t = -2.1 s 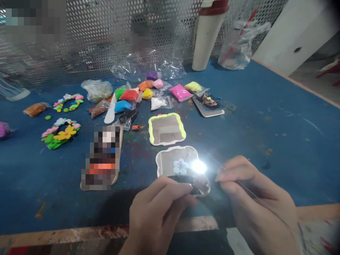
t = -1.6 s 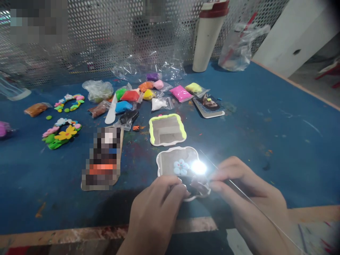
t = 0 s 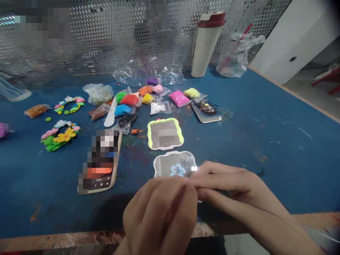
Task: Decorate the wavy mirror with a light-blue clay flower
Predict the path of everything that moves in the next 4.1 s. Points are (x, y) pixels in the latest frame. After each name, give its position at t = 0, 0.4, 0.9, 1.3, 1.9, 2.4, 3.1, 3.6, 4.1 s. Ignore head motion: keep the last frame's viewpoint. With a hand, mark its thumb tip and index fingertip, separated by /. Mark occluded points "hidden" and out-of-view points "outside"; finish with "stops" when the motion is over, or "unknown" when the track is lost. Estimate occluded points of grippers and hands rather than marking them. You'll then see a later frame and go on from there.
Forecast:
long thin wire: (250, 204) (241, 196) (248, 193) (252, 187) (246, 191) (242, 192) (255, 213) (257, 209) (260, 206)
right hand: (192, 188)/(178, 190) (209, 232)/(204, 221) (201, 205)/(193, 190) (210, 163)/(204, 174) (207, 175)/(203, 179) (205, 177)/(201, 181) (227, 206)/(211, 218) (230, 195)/(214, 206) (232, 190)/(213, 201)

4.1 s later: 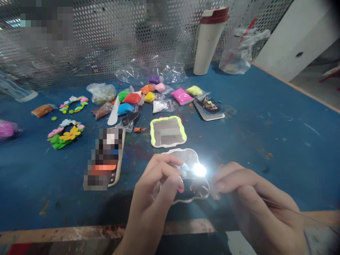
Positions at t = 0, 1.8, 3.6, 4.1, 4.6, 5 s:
long thin wire: (266, 200) (215, 197) (203, 191) (224, 188) (242, 186) (236, 180)
white wavy-framed mirror: (185, 176) (185, 176) (185, 176) (185, 176) (185, 176) (178, 173)
light-blue clay flower: (183, 169) (183, 169) (183, 169) (183, 169) (183, 169) (176, 167)
left hand: (174, 170)/(185, 198) (194, 183)/(193, 198) (179, 168)/(183, 205) (175, 167)/(192, 167) (162, 175)/(164, 178) (169, 175)/(176, 164)
right hand: (237, 185)/(217, 195) (273, 244)/(239, 235) (235, 247)/(199, 209) unknown

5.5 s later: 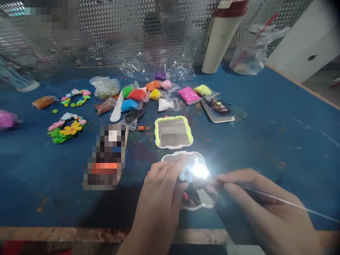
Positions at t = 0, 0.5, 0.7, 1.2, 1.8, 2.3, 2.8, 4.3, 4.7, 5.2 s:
long thin wire: (260, 193) (275, 192) (276, 181) (276, 179) (282, 179) (286, 182) (291, 185) (258, 152) (256, 162) (252, 168)
left hand: (180, 181)/(189, 160) (180, 179)/(189, 163) (178, 178)/(192, 160) (182, 178)/(195, 164) (186, 180)/(193, 160) (180, 179)/(199, 160) (185, 181)/(195, 162) (182, 182)/(185, 162) stops
right hand: (219, 181)/(216, 185) (224, 177)/(220, 181) (225, 174)/(221, 179) (228, 173)/(225, 178) (229, 175)/(225, 184) (227, 175)/(223, 183) (227, 178)/(222, 185) (208, 160)/(205, 167) (207, 166)/(203, 173) (209, 169)/(203, 176)

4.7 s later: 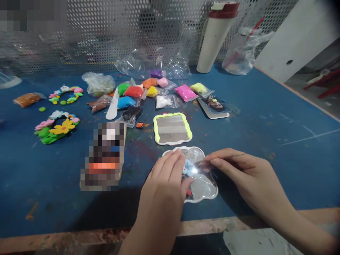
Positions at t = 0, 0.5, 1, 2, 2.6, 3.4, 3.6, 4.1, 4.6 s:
long thin wire: (255, 151) (251, 157) (251, 157) (253, 156) (262, 162) (279, 180) stops
left hand: (184, 177)/(186, 157) (185, 176)/(186, 157) (186, 175)/(187, 158) (187, 176)/(186, 158) (181, 171)/(187, 153) (177, 178)/(178, 151) (184, 179)/(189, 152) (186, 174)/(194, 155) (188, 179)/(189, 151)
right hand: (209, 158)/(205, 165) (211, 161)/(206, 168) (210, 160)/(204, 166) (212, 160)/(206, 166) (226, 159)/(219, 164) (241, 169)/(222, 167) (243, 169)/(224, 167) (246, 172)/(228, 172) (244, 174)/(226, 172)

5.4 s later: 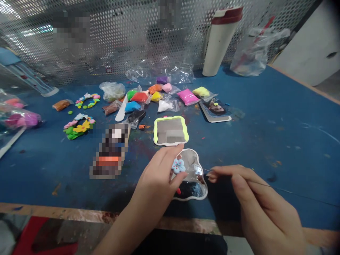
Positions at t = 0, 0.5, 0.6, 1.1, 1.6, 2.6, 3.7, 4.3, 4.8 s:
long thin wire: (260, 185) (253, 182) (252, 179) (236, 190) (223, 193) (231, 200) (232, 199) (229, 196) (234, 195)
left hand: (179, 172)/(184, 147) (167, 181)/(176, 182) (171, 188)/(182, 188) (179, 184)/(189, 188) (180, 179)/(192, 178) (186, 178)/(191, 183) (185, 176)/(187, 184) (193, 183)/(192, 186) (181, 181)/(186, 186)
right hand: (229, 176)/(213, 174) (224, 174)/(209, 165) (224, 173)/(209, 166) (228, 168)/(208, 172) (198, 182)/(189, 177) (202, 178)/(193, 185) (202, 177)/(193, 184) (199, 191)/(193, 182) (205, 184)/(205, 193)

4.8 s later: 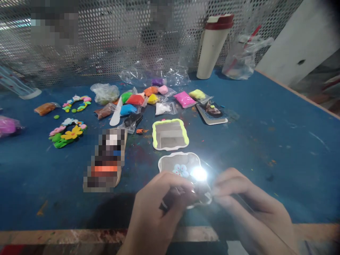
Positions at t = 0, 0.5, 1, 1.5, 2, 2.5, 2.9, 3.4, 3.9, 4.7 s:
long thin wire: (244, 202) (243, 198) (243, 198) (243, 195) (242, 195) (248, 208) (252, 207) (253, 211) (256, 201) (266, 224)
left hand: (188, 190)/(194, 194) (160, 168)/(164, 170) (164, 168)/(169, 165) (162, 170)/(168, 164) (161, 168)/(166, 162) (196, 192)/(203, 186) (198, 192)/(208, 187) (200, 200)/(213, 197) (181, 174)/(186, 188) (193, 175)/(181, 202)
right hand: (213, 192)/(214, 202) (215, 183)/(213, 195) (215, 181)/(212, 192) (217, 183)/(214, 192) (215, 185)/(215, 194) (209, 184)/(205, 196) (202, 182)/(199, 207) (207, 188)/(197, 210) (222, 177)/(219, 174) (240, 209)/(231, 210)

